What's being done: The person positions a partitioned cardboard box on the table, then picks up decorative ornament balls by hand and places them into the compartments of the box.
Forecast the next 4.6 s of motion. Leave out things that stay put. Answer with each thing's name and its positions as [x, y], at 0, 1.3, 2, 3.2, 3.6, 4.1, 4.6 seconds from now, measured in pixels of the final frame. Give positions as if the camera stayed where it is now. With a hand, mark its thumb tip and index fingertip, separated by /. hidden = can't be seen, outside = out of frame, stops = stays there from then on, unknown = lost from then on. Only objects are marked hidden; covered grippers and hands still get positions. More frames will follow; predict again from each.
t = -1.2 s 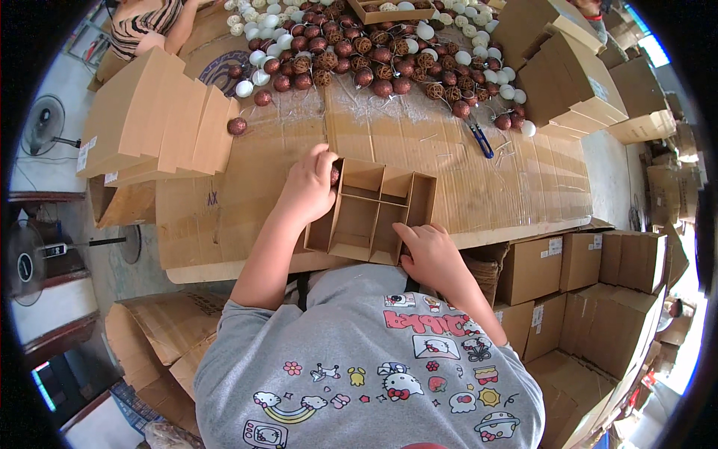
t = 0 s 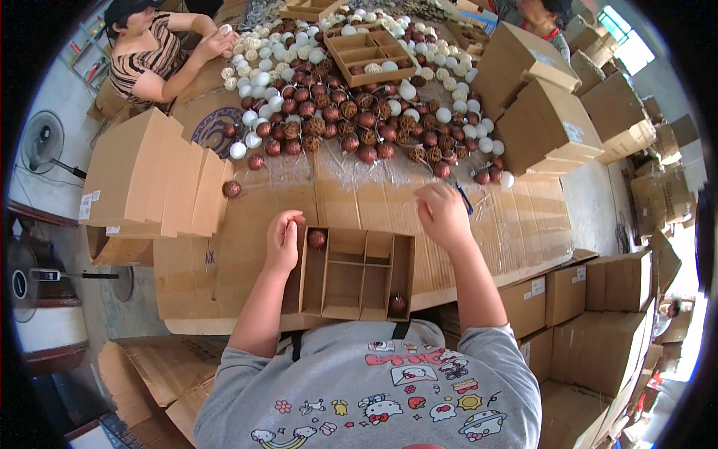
white woven rattan ball: hidden hidden hidden hidden hidden [376, 159] [420, 204]
white woven rattan ball: hidden hidden hidden hidden hidden [339, 181] [323, 215]
left hand: [292, 219]/[297, 212] [305, 191]/[302, 188] [307, 188]/[304, 186] [306, 188]/[303, 187] [309, 188]/[307, 188] [293, 177]/[292, 180] [322, 188]/[316, 171]
right hand: [422, 203]/[419, 193] [429, 77]/[444, 69] [445, 87]/[453, 78] [433, 72]/[439, 72] [439, 68]/[451, 65] [367, 170]/[368, 147] [425, 206]/[425, 196]

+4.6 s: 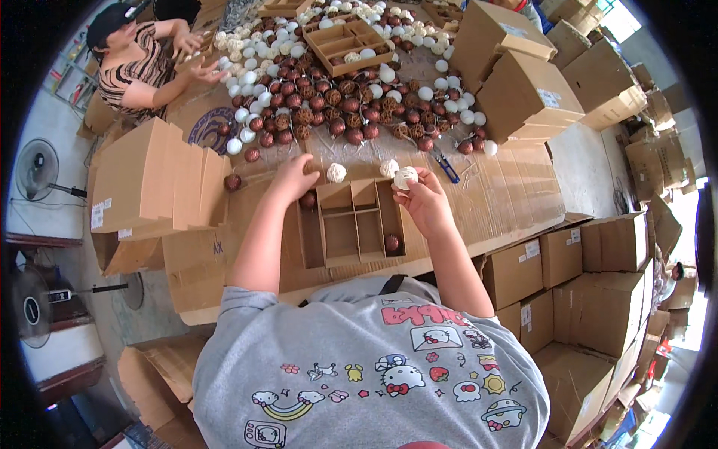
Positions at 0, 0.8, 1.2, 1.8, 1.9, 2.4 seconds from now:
white woven rattan ball: [406, 177] [399, 210] [397, 216] [391, 226] [392, 224] [353, 252]
white woven rattan ball: [319, 197] [303, 247] [306, 239] [285, 235] [280, 238] [338, 255]
left hand: [315, 173]/[308, 158] [302, 248]/[299, 239] [307, 247]/[299, 230] [270, 234]/[282, 229] [266, 238]/[278, 232] [318, 240]/[337, 232]
right hand: [410, 178]/[410, 170] [398, 215]/[398, 198] [393, 226]/[398, 206] [389, 227]/[388, 217] [389, 227]/[390, 215] [352, 271]/[348, 236]

